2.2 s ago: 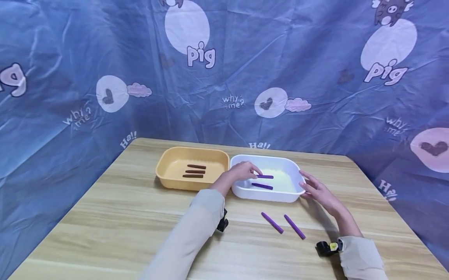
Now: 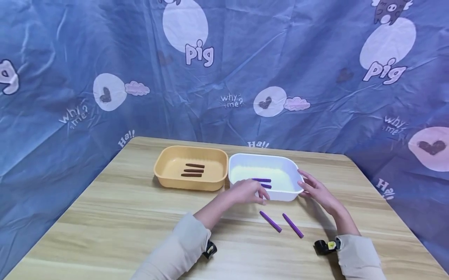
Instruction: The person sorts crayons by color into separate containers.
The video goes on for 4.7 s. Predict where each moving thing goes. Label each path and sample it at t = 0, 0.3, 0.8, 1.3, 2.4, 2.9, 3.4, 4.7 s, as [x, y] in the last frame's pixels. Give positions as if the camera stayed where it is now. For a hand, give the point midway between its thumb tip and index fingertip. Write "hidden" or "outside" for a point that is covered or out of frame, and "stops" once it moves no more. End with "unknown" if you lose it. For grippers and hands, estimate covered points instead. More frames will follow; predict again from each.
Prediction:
purple crayon: [271, 222] [271, 222] [271, 221] [271, 222] [268, 220] [269, 217] [270, 211] [268, 172]
left hand: [273, 204] [270, 215] [270, 217] [269, 220] [267, 222] [268, 220] [268, 213] [269, 174]

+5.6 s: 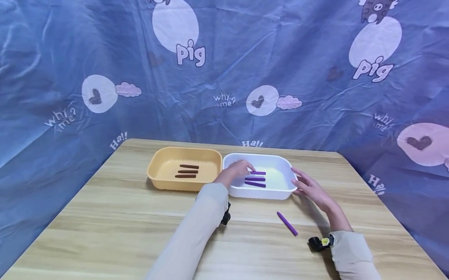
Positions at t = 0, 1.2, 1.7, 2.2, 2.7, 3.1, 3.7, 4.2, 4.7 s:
purple crayon: [288, 224] [288, 224] [288, 224] [288, 224] [285, 222] [285, 218] [284, 219] [279, 211] [270, 188]
left hand: [257, 174] [254, 172] [268, 182] [284, 212] [286, 220] [286, 222] [284, 221] [278, 212] [268, 189]

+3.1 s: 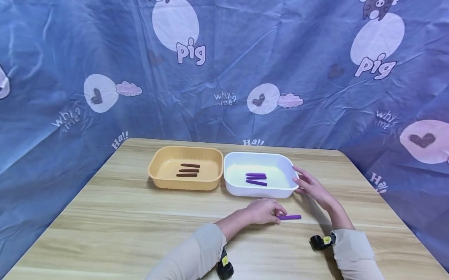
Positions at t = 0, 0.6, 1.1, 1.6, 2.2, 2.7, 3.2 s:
purple crayon: [289, 218] [287, 219] [283, 211] [273, 188] [265, 169] [260, 165] [258, 169]
left hand: [290, 222] [288, 221] [282, 212] [272, 189] [264, 169] [261, 165] [258, 170]

